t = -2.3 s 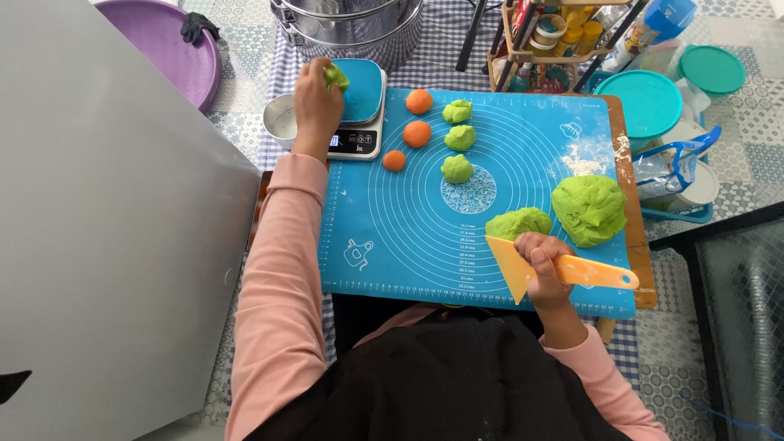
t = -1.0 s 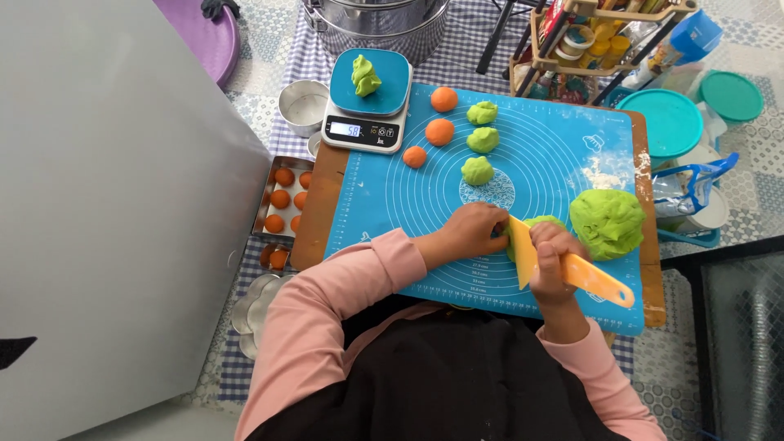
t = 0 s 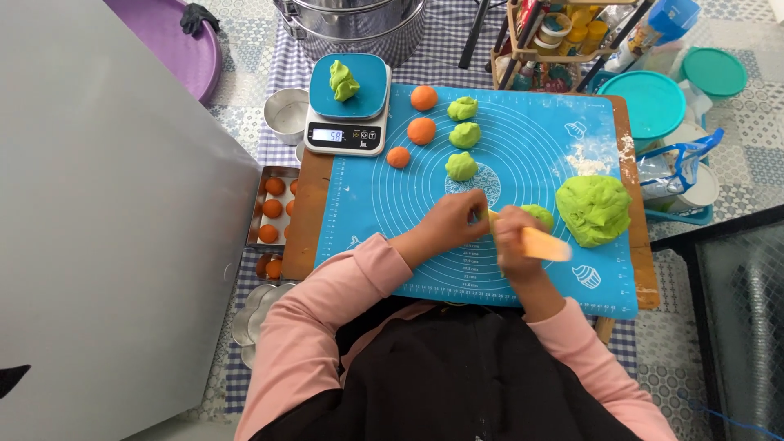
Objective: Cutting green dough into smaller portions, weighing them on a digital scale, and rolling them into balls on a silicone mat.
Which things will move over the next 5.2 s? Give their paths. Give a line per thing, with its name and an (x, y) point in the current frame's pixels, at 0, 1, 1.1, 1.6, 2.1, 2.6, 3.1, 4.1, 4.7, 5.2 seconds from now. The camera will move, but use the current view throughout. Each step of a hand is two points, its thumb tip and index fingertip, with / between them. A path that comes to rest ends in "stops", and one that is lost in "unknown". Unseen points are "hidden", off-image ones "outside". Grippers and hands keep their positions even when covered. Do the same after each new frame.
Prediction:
yellow-orange dough scraper: (524, 238) (533, 248) (532, 249) (533, 249) (533, 249) (532, 248) (534, 249) (521, 253) stops
left hand: (488, 221)/(484, 215) (318, 85)/(326, 60) (316, 86)/(322, 67) (312, 85)/(318, 69) (350, 86)/(329, 66) (331, 86)/(327, 72) (337, 65)/(340, 66) (477, 240)/(479, 239) (340, 67)/(340, 71) (333, 81)/(334, 78)
right hand: (502, 220)/(503, 235) (513, 229)/(521, 244) (510, 230)/(517, 244) (512, 228)/(521, 243) (512, 228)/(520, 244) (512, 228)/(518, 243) (514, 229)/(520, 244) (500, 230)/(505, 254) (498, 235)/(508, 253) (504, 235)/(512, 251)

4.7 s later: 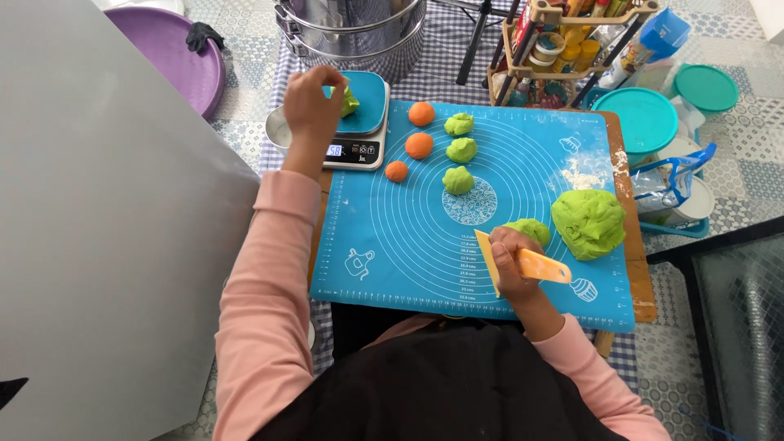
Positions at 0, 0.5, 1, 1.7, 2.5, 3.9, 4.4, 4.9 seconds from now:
yellow-orange dough scraper: (516, 262) (520, 262) (524, 260) (533, 260) (535, 260) (536, 261) stops
small green dough portion: (345, 99) (345, 99) (345, 99) (345, 99) (345, 99) (347, 92) (378, 166) (363, 160)
left hand: (340, 82)/(340, 85) (334, 95)/(335, 92) (278, 112)/(288, 108) (306, 120)/(310, 118) (325, 119)/(322, 119) (335, 69)/(348, 80) (396, 157)/(390, 158) (377, 158)/(371, 142)
right hand: (494, 244)/(505, 261) (500, 243)/(509, 260) (506, 239)/(511, 261) (520, 238)/(523, 258) (522, 238)/(525, 258) (520, 241)/(527, 256) (524, 240)/(528, 259) (531, 239)/(533, 258)

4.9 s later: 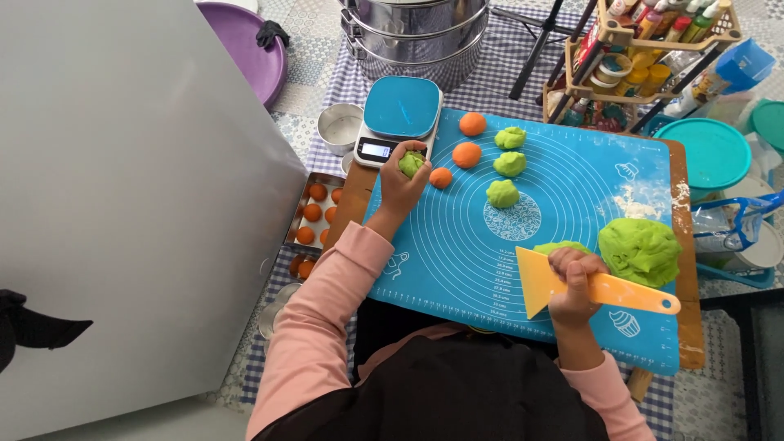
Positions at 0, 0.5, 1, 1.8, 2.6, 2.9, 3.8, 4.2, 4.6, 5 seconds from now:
small green dough portion: (412, 163) (409, 162) (408, 165) hidden (398, 149) (403, 152) (411, 166) (377, 160) (363, 141) (376, 145)
left hand: (425, 162)/(422, 146) (420, 161)/(423, 147) (430, 153)/(426, 155) (408, 146)/(419, 177) (418, 148)/(386, 134) (421, 147)/(407, 139) (417, 147)/(419, 140) (368, 129)/(383, 148) (379, 141)/(347, 129) (383, 136)/(372, 127)

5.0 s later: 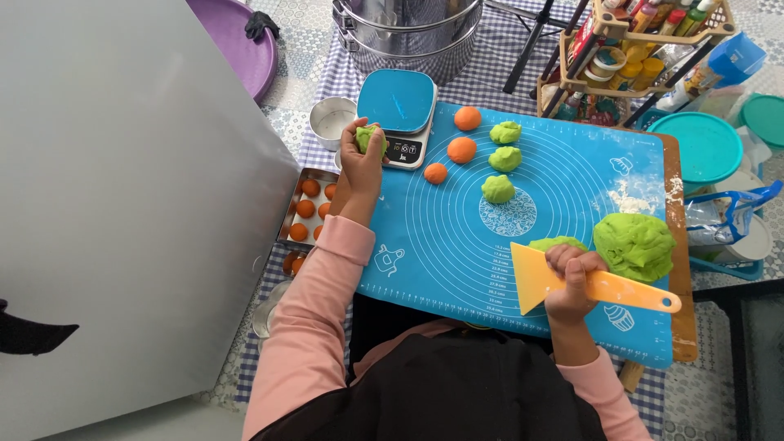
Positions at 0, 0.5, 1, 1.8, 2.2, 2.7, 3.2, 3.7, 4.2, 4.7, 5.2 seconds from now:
small green dough portion: (370, 140) (359, 137) (359, 131) (357, 130) (359, 123) (368, 124) (374, 124) (377, 126) (385, 105) (402, 97) (398, 94)
left hand: (377, 131)/(366, 121) (384, 135)/(350, 121) (360, 125)/(366, 126) (375, 137)/(346, 117) (367, 124)/(365, 120) (381, 126)/(348, 118) (388, 128)/(364, 123) (386, 128)/(367, 122) (397, 105)/(379, 98) (414, 105)/(400, 85) (403, 100)/(395, 86)

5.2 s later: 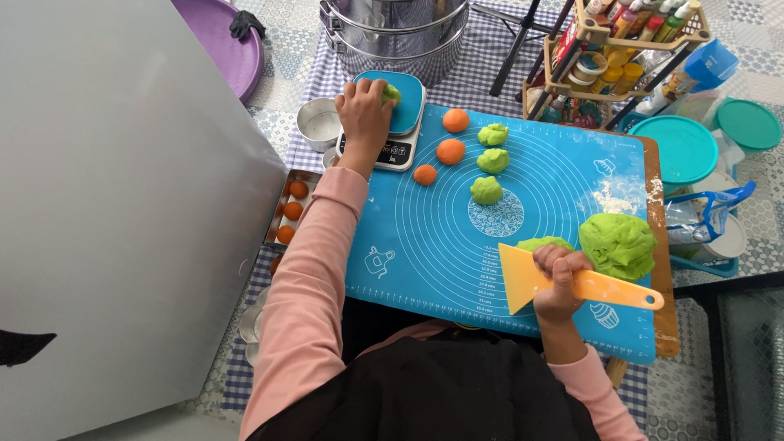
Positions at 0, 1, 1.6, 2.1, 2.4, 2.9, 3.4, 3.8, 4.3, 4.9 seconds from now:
yellow-orange dough scraper: (567, 283) (566, 283) (565, 282) (565, 283) (565, 283) (565, 283) (564, 282) (565, 283) (663, 320) (690, 327)
left hand: (392, 102)/(384, 88) (358, 114)/(355, 103) (366, 119)/(364, 111) (366, 119)/(363, 108) (363, 118)/(363, 109) (355, 114)/(359, 107) (347, 113)/(351, 106) (329, 114)/(334, 105) (343, 118)/(346, 110) (349, 121)/(350, 112)
right hand: (557, 257)/(560, 277) (560, 258)/(558, 279) (561, 260)/(558, 279) (560, 259)/(557, 279) (560, 259)/(557, 279) (560, 259)/(557, 278) (560, 258)/(558, 277) (560, 260)/(557, 278) (655, 302)/(648, 312) (682, 302)/(677, 319)

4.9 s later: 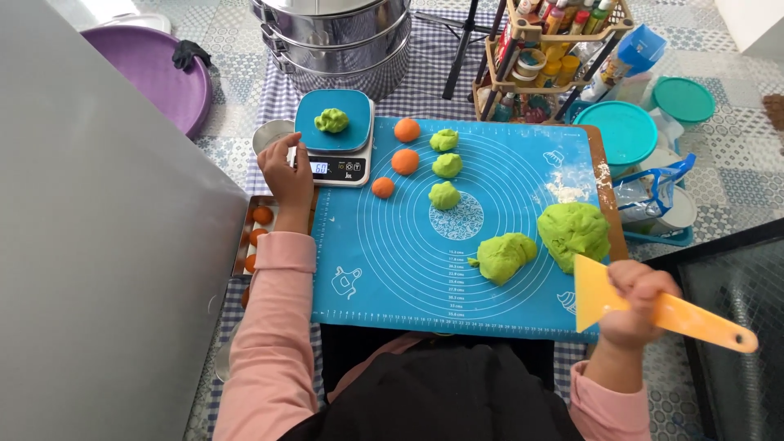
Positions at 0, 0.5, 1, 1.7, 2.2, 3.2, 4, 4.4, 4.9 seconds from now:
yellow-orange dough scraper: (649, 307) (655, 301) (643, 258) (657, 266) (635, 275) (628, 288) (610, 281) (637, 290) (573, 260)
small green dough portion: (331, 120) (331, 120) (331, 120) (336, 113) (454, 138) (483, 133) stops
left hand: (299, 144)/(300, 135) (299, 142)/(301, 134) (302, 139)/(304, 133) (350, 117)/(330, 108) (468, 151)/(463, 123) (512, 208)/(509, 179) (509, 278)/(507, 222) (491, 268)/(518, 233) (502, 273)/(502, 238)
right hand: (639, 284)/(636, 300) (646, 273)/(643, 289) (626, 230)/(632, 255) (635, 240)/(635, 262) (614, 250)/(614, 265) (612, 260)/(607, 285) (591, 256)/(591, 267) (613, 259)/(612, 277) (613, 294)/(562, 257)

